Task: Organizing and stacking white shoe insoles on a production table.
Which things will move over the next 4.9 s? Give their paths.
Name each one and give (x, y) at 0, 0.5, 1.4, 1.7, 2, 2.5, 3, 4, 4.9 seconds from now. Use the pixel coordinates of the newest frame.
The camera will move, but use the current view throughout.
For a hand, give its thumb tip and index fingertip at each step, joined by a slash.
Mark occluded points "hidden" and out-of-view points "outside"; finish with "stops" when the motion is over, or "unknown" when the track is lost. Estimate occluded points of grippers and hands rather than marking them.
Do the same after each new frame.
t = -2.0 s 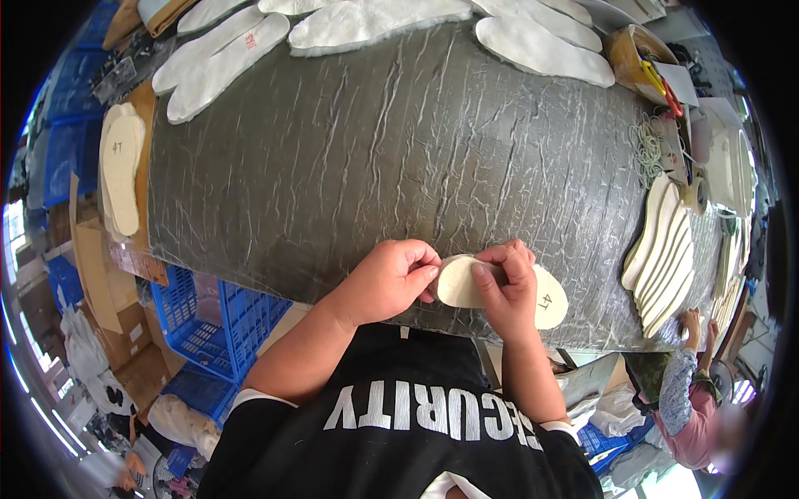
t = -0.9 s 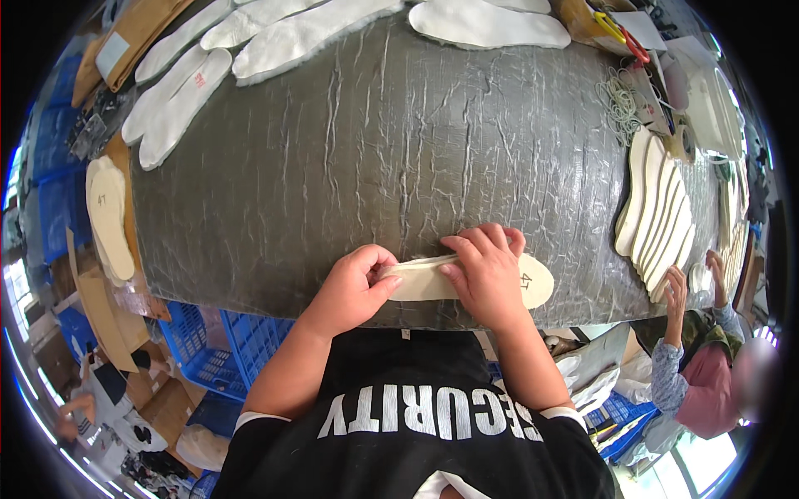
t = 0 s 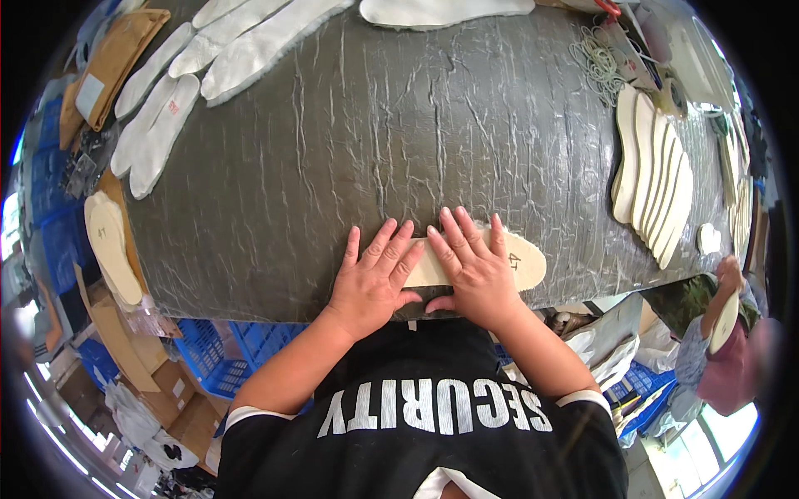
cream 4T insole with white fleece backing: (452, 262) (468, 261) (450, 238) (461, 240) (456, 237) (195, 210) hidden hidden hidden
white fleece insole: (268, 45) (268, 45) (268, 45) (268, 45) (268, 45) (268, 45) (268, 45) (419, 206) (562, 222)
cream insole marked 4T: (679, 210) (679, 210) (679, 210) (679, 210) (679, 210) (679, 210) (679, 210) (679, 210) (680, 226)
left hand: (411, 299)/(419, 246) (414, 277)/(416, 248) (425, 276)/(429, 212) (434, 272)/(428, 203) (440, 257)/(430, 208) (190, 280)/(183, 274) (215, 127)/(212, 121) (478, 184)/(457, 193) (559, 194)/(568, 184)
right hand: (430, 310)/(436, 233) (472, 279)/(480, 262) (426, 282)/(441, 204) (465, 238)/(487, 180) (488, 209)/(511, 166) (536, 196)/(545, 177) (520, 196)/(533, 185) (484, 220)/(497, 202) (660, 261)/(660, 261)

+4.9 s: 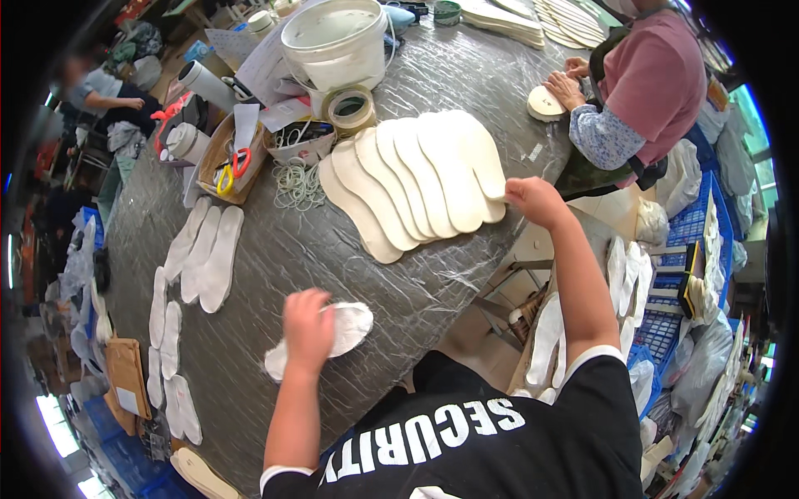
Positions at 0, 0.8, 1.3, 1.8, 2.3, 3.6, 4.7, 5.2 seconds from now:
white fleece insole: (320, 339) (310, 343) (316, 342) (314, 377) (328, 357) (343, 352) (342, 341) (314, 352)
cream insole marked 4T: (484, 156) (502, 167) (208, 346) (229, 377) (299, 382) (312, 376) stops
left hand: (332, 308)/(328, 299) (414, 190)/(436, 204) (198, 354)/(212, 321) (241, 411)/(238, 382) (295, 418)/(283, 390) (303, 413)/(293, 387) (305, 410)/(298, 382) (302, 409)/(290, 382)
right hand: (508, 201)/(510, 199) (530, 212)/(531, 209) (313, 380)/(305, 370) (315, 414)/(309, 411) (354, 368)/(347, 352) (355, 356)/(343, 340) (358, 361)/(354, 346) (361, 356)/(367, 354)

